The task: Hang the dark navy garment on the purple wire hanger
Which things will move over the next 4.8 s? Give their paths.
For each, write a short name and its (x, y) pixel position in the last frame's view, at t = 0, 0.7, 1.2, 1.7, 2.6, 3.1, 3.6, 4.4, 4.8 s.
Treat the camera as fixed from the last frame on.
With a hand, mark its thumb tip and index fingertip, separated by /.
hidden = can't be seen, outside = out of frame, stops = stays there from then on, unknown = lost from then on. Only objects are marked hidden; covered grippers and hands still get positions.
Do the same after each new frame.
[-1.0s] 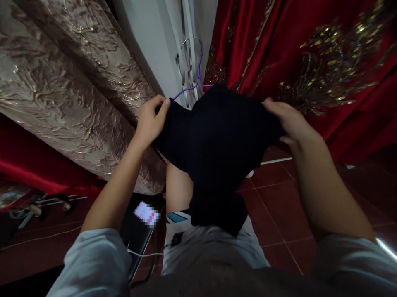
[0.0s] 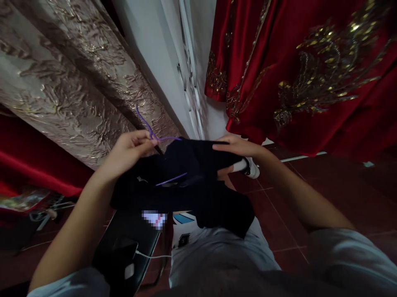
dark navy garment: (183, 173) (206, 143) (204, 136) (205, 134) (204, 142) (216, 129) (222, 130) (212, 167) (207, 157)
purple wire hanger: (161, 150) (194, 106) (188, 107) stops
left hand: (161, 143)/(160, 146) (190, 154)/(192, 145) (203, 165)/(203, 164) (204, 169)/(201, 161) (203, 117)/(204, 118) unknown
right hand: (212, 143)/(211, 148) (261, 112)/(253, 116) (204, 162)/(206, 171) (204, 168)/(207, 179) (203, 116)/(201, 129) (192, 152)/(192, 161) (208, 164)/(206, 171) (201, 171)/(197, 164) (219, 128)/(225, 130)

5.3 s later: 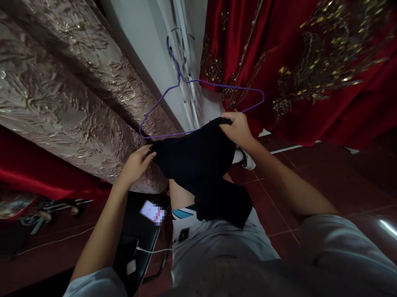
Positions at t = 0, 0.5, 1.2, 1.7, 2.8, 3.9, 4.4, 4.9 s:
dark navy garment: (197, 155) (195, 146) (214, 129) (215, 126) (194, 136) (200, 137) (200, 133) (201, 128)
purple wire hanger: (189, 101) (195, 94) (187, 80) (185, 81) (217, 92) (193, 92) stops
left hand: (157, 152)/(156, 155) (152, 122)/(150, 127) (147, 100)/(152, 99) (157, 108)/(159, 107) (156, 121)/(173, 125) (166, 155)/(165, 153) (162, 161)/(155, 155) (203, 161)/(203, 166)

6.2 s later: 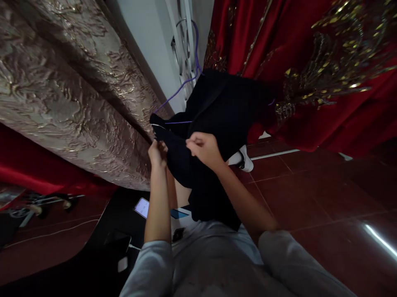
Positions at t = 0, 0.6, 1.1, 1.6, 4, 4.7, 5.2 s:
dark navy garment: (211, 124) (216, 163) (211, 164) (192, 154) (211, 125) (183, 168) (181, 153)
purple wire hanger: (192, 92) (192, 92) (192, 92) (192, 92) (191, 80) (145, 130) (157, 116)
left hand: (165, 137)/(166, 143) (222, 153)/(223, 156) (208, 157)/(203, 165) (166, 160)/(165, 158) (155, 103)/(155, 111) (163, 140)/(164, 129) (135, 114)/(126, 102)
right hand: (190, 142)/(194, 149) (223, 148)/(215, 148) (221, 160)/(221, 160) (206, 122)/(201, 118) (270, 84)/(259, 99) (211, 197)/(196, 177) (225, 96)/(223, 113)

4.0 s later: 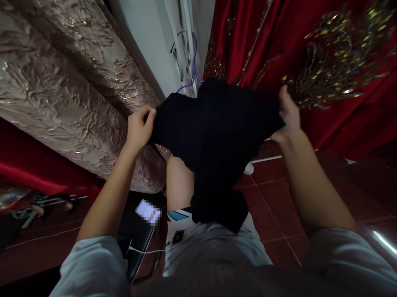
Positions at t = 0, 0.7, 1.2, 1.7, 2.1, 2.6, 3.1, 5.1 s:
dark navy garment: (211, 128) (184, 169) (182, 155) (186, 115) (192, 127) (196, 129) (197, 129) (211, 163)
purple wire hanger: (192, 86) (149, 133) (160, 120) (167, 69) (189, 93) (188, 101) stops
left hand: (157, 108)/(158, 115) (165, 142)/(166, 132) (139, 118)/(131, 106) (181, 141)/(177, 122) (191, 160)/(196, 153) (206, 167)/(198, 159) (202, 166)/(203, 167) (200, 153)/(203, 152)
right hand: (267, 89)/(257, 104) (210, 197)/(196, 178) (224, 101)/(222, 117) (242, 56)/(240, 85) (265, 100)/(264, 109) (204, 159)/(205, 174) (200, 166)/(201, 176) (194, 167)/(189, 166)

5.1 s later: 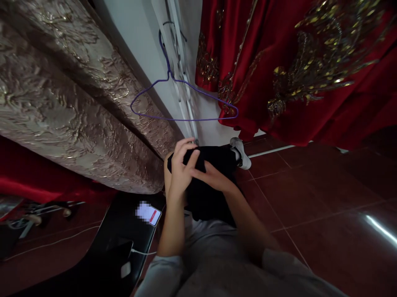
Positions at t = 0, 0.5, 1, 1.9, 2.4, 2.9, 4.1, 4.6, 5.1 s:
dark navy garment: (208, 161) (205, 155) (180, 161) (190, 154) (207, 129) (204, 123) (182, 164) (186, 116) (194, 129)
purple wire hanger: (180, 99) (180, 99) (180, 99) (197, 97) (178, 83) (171, 81) (186, 130) (181, 73) (187, 88)
left hand: (196, 151)/(199, 150) (187, 166)/(188, 162) (133, 160)/(135, 158) (156, 113)/(163, 103) (149, 100)/(147, 100) (141, 98)/(142, 111) (161, 126)/(167, 116) (157, 130)/(158, 124) (173, 158)/(169, 155)
right hand: (191, 166)/(185, 165) (212, 131)/(219, 138) unknown

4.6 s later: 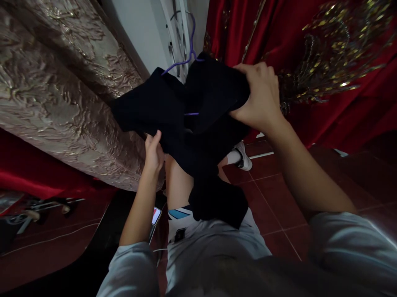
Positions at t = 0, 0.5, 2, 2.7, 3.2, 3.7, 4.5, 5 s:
dark navy garment: (189, 116) (197, 129) (200, 130) (200, 126) (211, 113) (209, 118) (203, 119) (210, 124)
purple wire hanger: (189, 73) (201, 95) stops
left hand: (161, 129)/(161, 123) (175, 158)/(171, 154) (197, 131)/(193, 116) unknown
right hand: (228, 107)/(234, 69) (211, 134)/(219, 129) (199, 100)/(201, 121) (186, 149)/(193, 158) (227, 153)/(224, 158) (198, 164)/(196, 171) (207, 155)/(210, 145) (200, 161)/(199, 158)

